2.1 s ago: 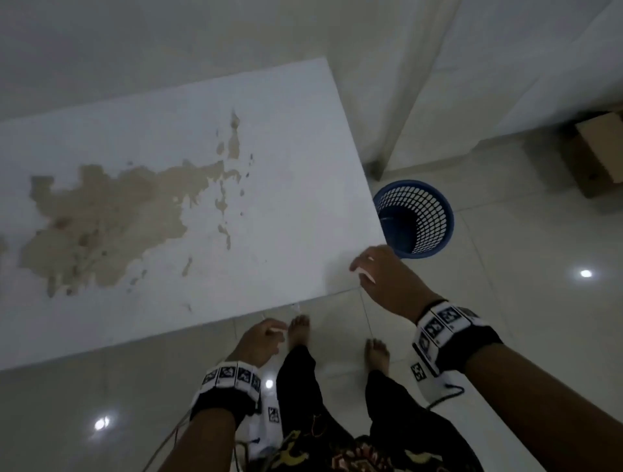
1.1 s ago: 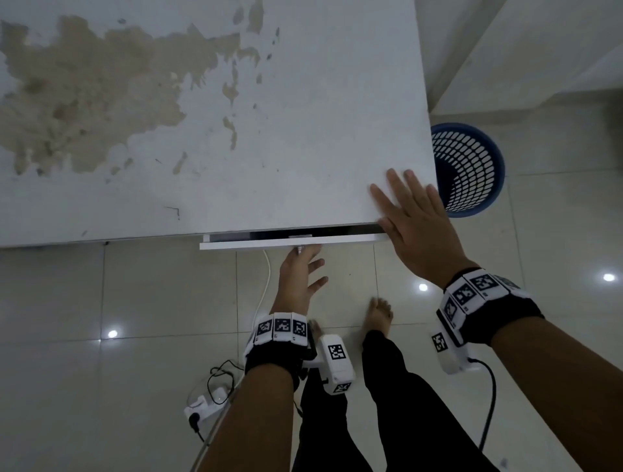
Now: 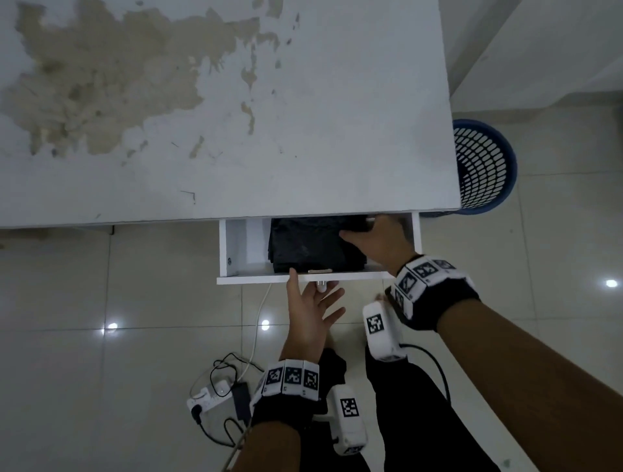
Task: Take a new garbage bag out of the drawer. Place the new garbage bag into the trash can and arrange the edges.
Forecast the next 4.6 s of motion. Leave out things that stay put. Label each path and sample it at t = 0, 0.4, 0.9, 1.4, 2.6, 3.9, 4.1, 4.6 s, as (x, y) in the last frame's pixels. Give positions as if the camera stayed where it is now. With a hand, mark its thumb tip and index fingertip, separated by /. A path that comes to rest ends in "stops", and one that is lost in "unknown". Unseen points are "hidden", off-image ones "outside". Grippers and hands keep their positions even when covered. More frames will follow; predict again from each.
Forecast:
white desk drawer: (317, 253) (316, 253) (318, 241) (320, 217) (500, 271) hidden hidden hidden
black garbage bag with red drawstring: (317, 243) (318, 249) (405, 147) (431, 105) hidden outside (599, 108) (515, 163)
left hand: (296, 269)/(331, 281) (283, 273)/(326, 283) (273, 260)/(328, 263) (268, 220)/(321, 214) outside (558, 106)/(568, 85) (530, 124)/(537, 107) (478, 144)/(494, 129)
right hand: (339, 232)/(352, 237) (345, 236)/(344, 230) (448, 165)/(424, 146) (451, 140)/(450, 108) outside (570, 102)/(566, 104) (547, 117)/(543, 126) (504, 146)/(511, 143)

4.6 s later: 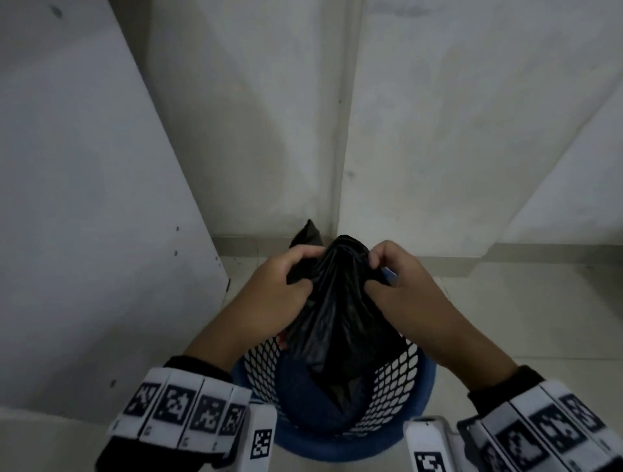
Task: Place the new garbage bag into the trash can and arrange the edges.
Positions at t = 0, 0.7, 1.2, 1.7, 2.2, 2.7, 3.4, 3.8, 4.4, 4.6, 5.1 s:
black garbage bag with red drawstring: (338, 311) (358, 309) (356, 324) (342, 332) (344, 331) (344, 325) (322, 329) (344, 378) (348, 379) (339, 386) (325, 394)
left hand: (310, 274)/(334, 245) (327, 255)/(323, 241) (312, 236)/(296, 231) (333, 258)/(330, 230) (325, 271)/(321, 241) (292, 283)/(305, 244) (255, 290)/(239, 233) (386, 397)/(358, 406) (251, 435)/(309, 427) (231, 431)/(277, 408) (224, 389)/(219, 366)
right hand: (367, 281)/(371, 272) (388, 255)/(406, 212) (387, 243)/(393, 252) (358, 287)/(362, 281) (389, 280)/(371, 260) (428, 261)/(406, 225) (354, 339)/(363, 325) (387, 341)/(400, 335) (405, 442)/(395, 436) (396, 444)/(388, 433) (413, 419)/(416, 431)

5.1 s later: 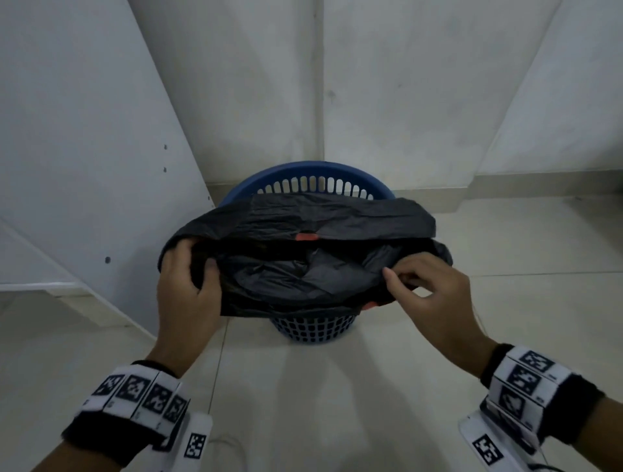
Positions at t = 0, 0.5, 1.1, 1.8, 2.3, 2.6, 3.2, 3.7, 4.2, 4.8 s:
black garbage bag with red drawstring: (307, 258) (308, 257) (311, 244) (319, 241) (333, 244) (334, 244) (335, 255) (331, 249) (343, 246) (328, 243)
left hand: (212, 259)/(207, 241) (226, 241)/(231, 232) (237, 227)/(216, 194) (244, 217)/(227, 191) (237, 219)/(229, 189) (236, 218)/(230, 197) (240, 224)/(245, 203) (265, 241)/(256, 198) (295, 218)/(288, 184) (342, 318)/(358, 283)
right hand: (389, 273)/(393, 284) (383, 246)/(384, 230) (370, 173)/(362, 175) (335, 181)/(346, 154) (244, 181)/(246, 183) (248, 172)/(257, 173) (283, 170)/(291, 179) (370, 170)/(370, 167) (415, 175)/(424, 179) (441, 243)/(402, 252)

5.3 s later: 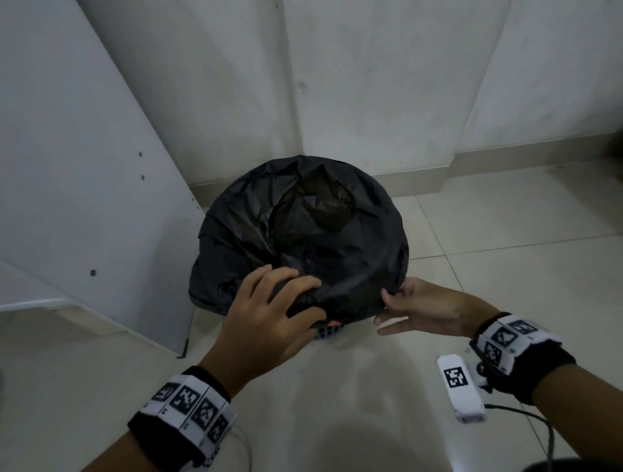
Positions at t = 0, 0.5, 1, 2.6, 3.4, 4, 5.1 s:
black garbage bag with red drawstring: (304, 241) (312, 246) (308, 245) (313, 250) (288, 250) (284, 236) (275, 227)
left hand: (317, 318)/(316, 314) (245, 234)/(232, 202) (227, 225)/(217, 211) (226, 253)/(220, 213) (224, 257)/(217, 214) (199, 236)/(192, 199) (179, 269)/(178, 264)
right hand: (377, 295)/(365, 300) (364, 182)/(362, 167) (333, 168)/(346, 149) (285, 246)/(286, 255) unknown

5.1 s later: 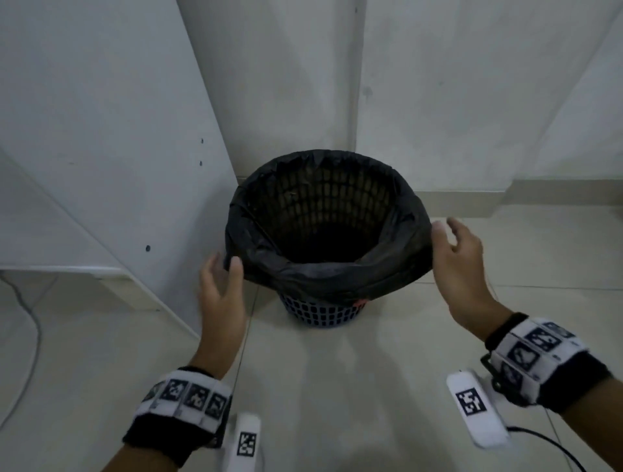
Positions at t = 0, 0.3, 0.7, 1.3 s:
left hand: (232, 257)/(228, 252) (243, 259)/(261, 260) (242, 271)/(251, 259) (267, 281)/(275, 271)
right hand: (432, 221)/(435, 222) (423, 236)/(402, 239) (439, 251)/(425, 246) (410, 281)/(394, 264)

